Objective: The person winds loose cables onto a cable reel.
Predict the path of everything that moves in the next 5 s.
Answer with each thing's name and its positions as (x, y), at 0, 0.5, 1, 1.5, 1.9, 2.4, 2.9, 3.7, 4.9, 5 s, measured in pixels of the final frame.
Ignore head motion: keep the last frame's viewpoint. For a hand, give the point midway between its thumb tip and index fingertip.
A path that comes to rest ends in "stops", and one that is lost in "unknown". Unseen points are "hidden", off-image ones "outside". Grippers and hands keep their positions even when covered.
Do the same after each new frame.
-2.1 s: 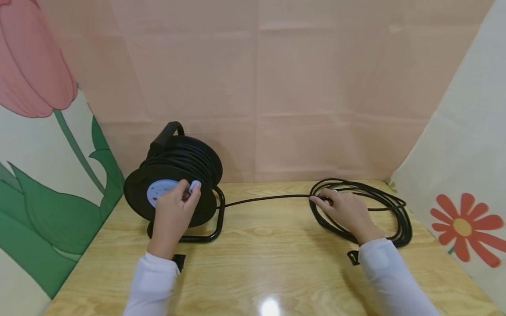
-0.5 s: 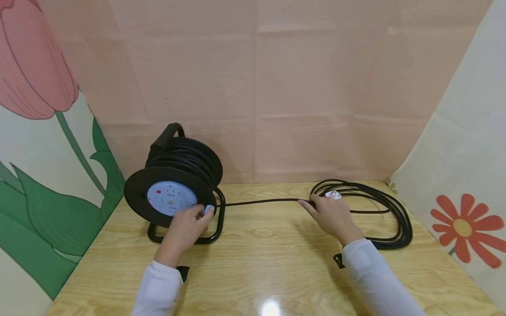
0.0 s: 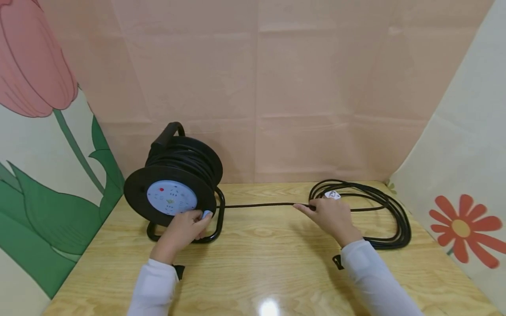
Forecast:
left hand: (221, 222) (221, 227) (219, 230) (212, 234) (204, 236) (195, 236) (188, 235) (173, 230) (159, 219) (159, 219)
right hand: (316, 211) (316, 212) (314, 209) (314, 212) (316, 214) (313, 213) (321, 215) (325, 209) (333, 210) (334, 211)

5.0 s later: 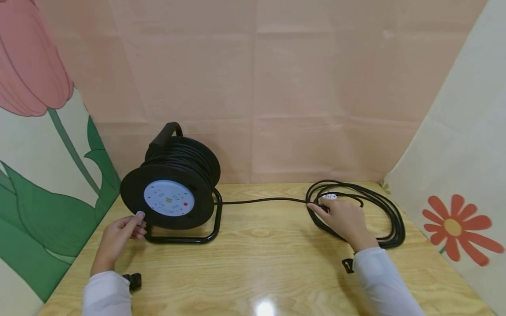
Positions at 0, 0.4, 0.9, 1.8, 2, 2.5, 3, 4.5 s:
black cable with white plug: (353, 209) (353, 210) (352, 213) (347, 212) (346, 212) stops
left hand: (156, 219) (153, 216) (147, 206) (140, 192) (141, 190) (142, 184) (149, 179) (170, 172)
right hand: (330, 211) (330, 212) (321, 212) (313, 214) (309, 214) (304, 210) (301, 203) (288, 187)

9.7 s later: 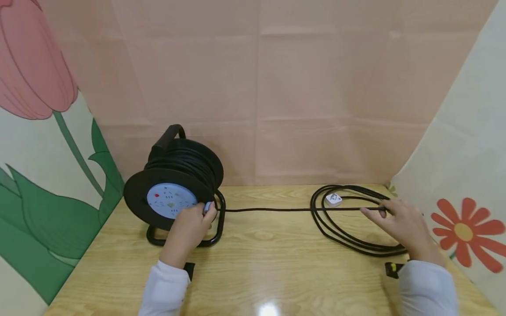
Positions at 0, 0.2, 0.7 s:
left hand: (224, 213) (226, 216) (226, 226)
right hand: (387, 215) (383, 209) (376, 202)

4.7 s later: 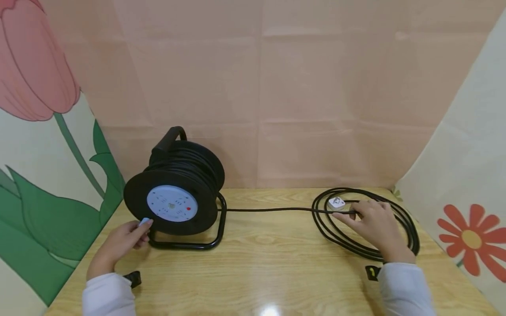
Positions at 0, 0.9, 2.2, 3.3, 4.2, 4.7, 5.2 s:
left hand: (162, 229) (152, 216) (143, 198) (150, 185) (175, 181) (188, 183) (205, 189)
right hand: (355, 219) (344, 218) (327, 222) (321, 222) (307, 212) (297, 206) (287, 209)

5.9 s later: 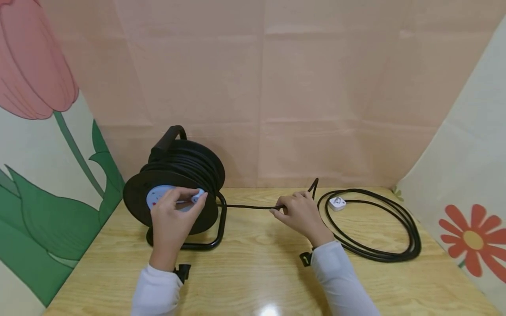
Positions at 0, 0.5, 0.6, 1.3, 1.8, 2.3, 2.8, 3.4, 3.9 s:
black cable with white plug: (355, 219) (351, 219) (351, 219) (351, 220) (351, 221) (351, 221) (359, 233) (361, 230) (362, 226)
left hand: (214, 195) (220, 202) (222, 205) (224, 215) (225, 220) (222, 224) (219, 231) (216, 234) (215, 237)
right hand: (287, 211) (278, 217) (278, 217) (280, 217) (278, 219) (278, 217) (284, 220) (304, 211) (316, 207)

